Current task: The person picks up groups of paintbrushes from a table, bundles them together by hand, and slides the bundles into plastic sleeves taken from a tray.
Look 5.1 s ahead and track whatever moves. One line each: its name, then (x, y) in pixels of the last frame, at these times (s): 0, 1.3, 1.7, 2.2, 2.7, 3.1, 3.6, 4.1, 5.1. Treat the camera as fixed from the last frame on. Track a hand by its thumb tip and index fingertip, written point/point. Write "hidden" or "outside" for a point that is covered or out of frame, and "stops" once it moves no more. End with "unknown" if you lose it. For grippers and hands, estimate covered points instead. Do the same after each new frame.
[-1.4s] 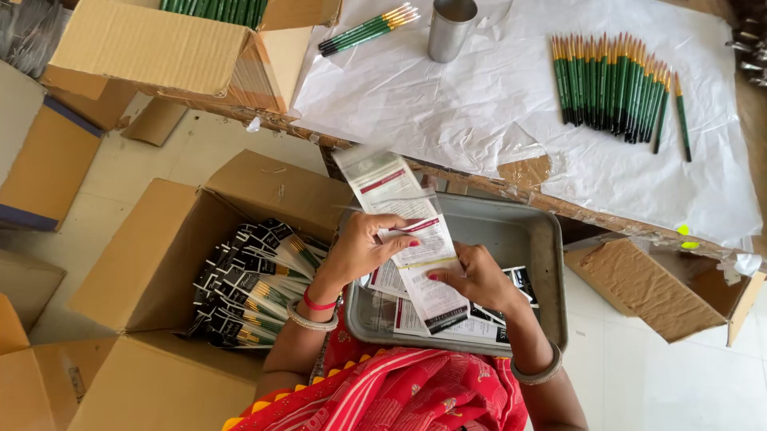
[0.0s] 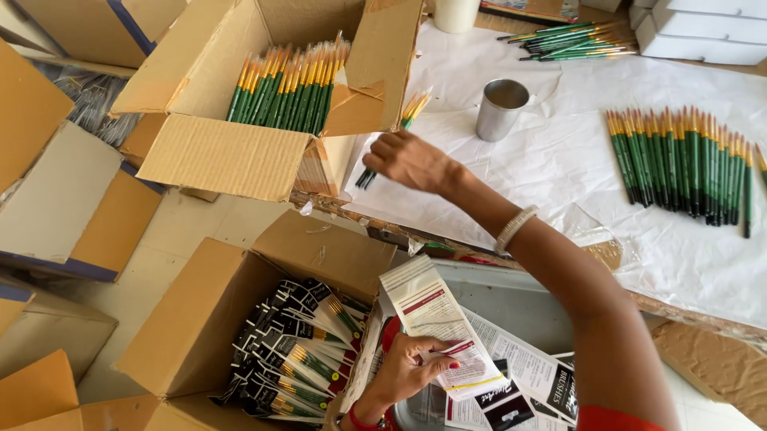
bundle of green paintbrushes: (393, 141) (753, 394) (737, 381) outside outside outside hidden hidden hidden
stack of printed plastic sleeves: (453, 347) (545, 385) (548, 388) (550, 387) (552, 391) (544, 404) (530, 407) (569, 417) (527, 366)
printed plastic sleeve: hidden (542, 315) (537, 314) (544, 316) (554, 312) (552, 303) (549, 308) (564, 330) (504, 265)
left hand: (456, 364)/(459, 351) (537, 394)/(552, 377) (547, 397)/(548, 383) (542, 384)/(545, 377) (556, 388)/(546, 382) (550, 379)/(553, 369) (552, 379)/(540, 370) (567, 407)/(563, 401) (512, 329)/(529, 322)
right hand: (380, 152)/(381, 157) (665, 361)/(668, 348) (657, 348)/(667, 339) (742, 363)/(721, 339) (705, 422)/(747, 358) (622, 404)/(602, 370) (620, 404)/(587, 379) (631, 429)/(661, 397) (548, 396)/(564, 363)

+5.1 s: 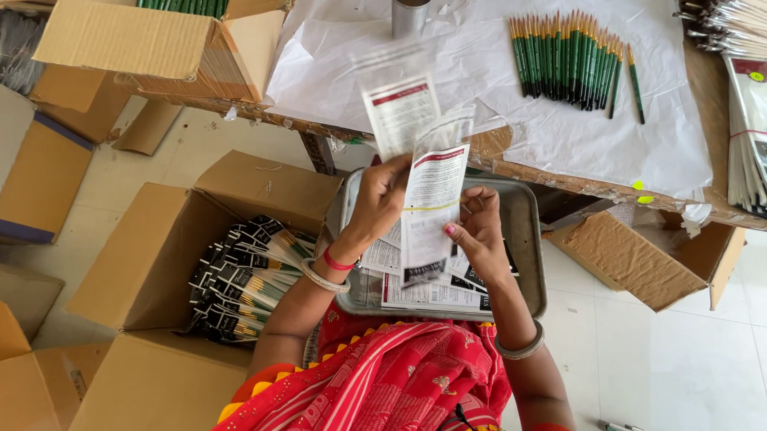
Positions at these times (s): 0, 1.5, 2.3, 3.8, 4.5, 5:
stack of printed plastic sleeves: (431, 204) (384, 160) (411, 201) (439, 239) (452, 219) (406, 215)
left hand: (417, 176)/(432, 170) (376, 154)/(383, 134) (420, 196)/(428, 178) (445, 238)/(441, 204) (406, 243)/(408, 206) (409, 287)/(421, 236)
right hand: (448, 222)/(461, 196) (477, 207)/(480, 182) (432, 235)/(430, 225) (441, 267)/(449, 241) (511, 231)/(499, 219) (450, 202)/(440, 186)

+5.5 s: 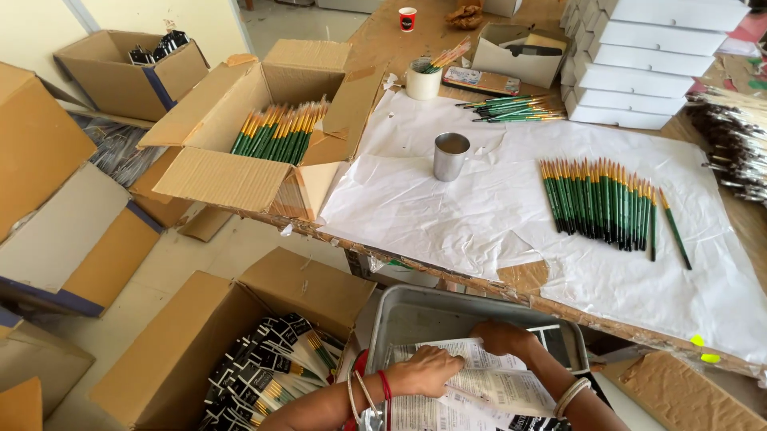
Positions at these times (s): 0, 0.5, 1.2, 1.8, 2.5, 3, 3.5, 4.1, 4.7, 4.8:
stack of printed plastic sleeves: (473, 365) (474, 387) (492, 383) stops
steel cup: (449, 157) (449, 157) (449, 154) (429, 123) (417, 121) (430, 113) stops
bundle of green paintbrushes: hidden hidden hidden hidden hidden hidden (659, 208) (511, 177) (504, 172) (504, 172)
left hand: (443, 381)/(445, 371) (422, 388)/(443, 333) (464, 156)/(426, 113) (447, 128)/(416, 98) (437, 117)/(397, 82) (515, 184)/(518, 180) (526, 176)/(524, 175) (494, 122)/(516, 137) (516, 164)/(521, 160) (517, 162)/(523, 154)
right hand: (486, 343)/(468, 340) (475, 352)/(473, 337) (530, 270)/(531, 267) (532, 269)/(528, 272) (532, 269)/(528, 270) (663, 206)/(680, 220) (641, 209)/(667, 211) (496, 197)/(491, 194) (480, 203)/(473, 197) (480, 203)/(473, 197)

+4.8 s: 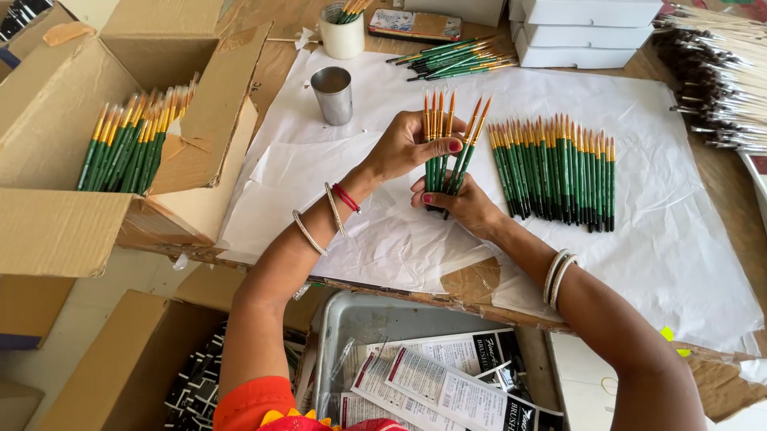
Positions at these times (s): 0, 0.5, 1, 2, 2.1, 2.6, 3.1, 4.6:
bundle of green paintbrushes: (446, 158) (446, 157) (444, 157) (457, 145) (465, 140) (466, 137) (458, 136) (459, 131)
single green paintbrush: hidden hidden hidden (425, 135) (425, 136) (462, 183) (516, 301) hidden
left hand: (457, 148)/(464, 133) (455, 146)/(460, 142) (461, 140)/(460, 139) (427, 103)/(427, 100) (425, 104)/(423, 99) (453, 157)/(448, 151) (490, 322)/(487, 289) outside
right hand: (424, 198)/(415, 191) (423, 199)/(415, 191) (423, 200)/(414, 192) (428, 190)/(417, 175) (433, 184)/(423, 169) stops

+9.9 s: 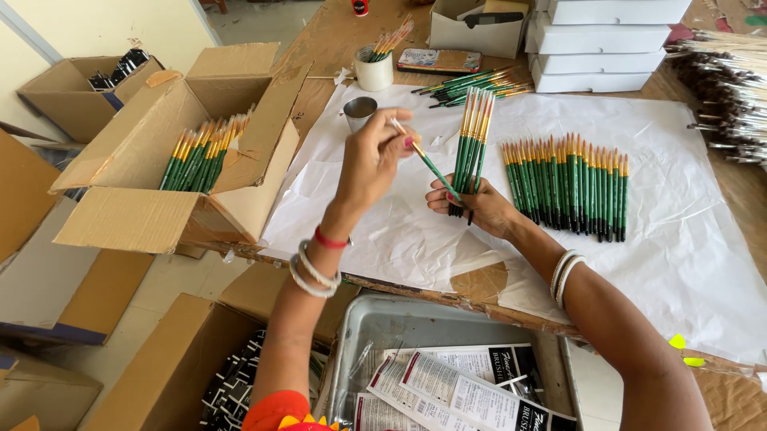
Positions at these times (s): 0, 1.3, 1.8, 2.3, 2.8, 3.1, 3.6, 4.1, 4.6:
bundle of green paintbrushes: (471, 153) (446, 165) (434, 155) (428, 152) (435, 159) (434, 159) (429, 153) (417, 141) (325, 183)
single green paintbrush: hidden (467, 167) (466, 165) (475, 155) (467, 160) (464, 160) (468, 155) (474, 148) (498, 141)
left hand: (408, 138)/(410, 120) (456, 145)/(463, 142) (443, 133)/(453, 130) (440, 125)/(451, 134) (448, 134)/(465, 133) (446, 133)/(465, 133) (438, 124)/(455, 134) (427, 115)/(437, 132) (364, 188)/(344, 176)
right hand: (448, 193)/(435, 187) (439, 207)/(428, 201) (435, 203)/(425, 199) (449, 177)/(436, 173) (443, 191)/(430, 189) (441, 192)/(432, 190) (446, 177)/(436, 178) (448, 172)/(436, 175) (491, 132)/(482, 140)

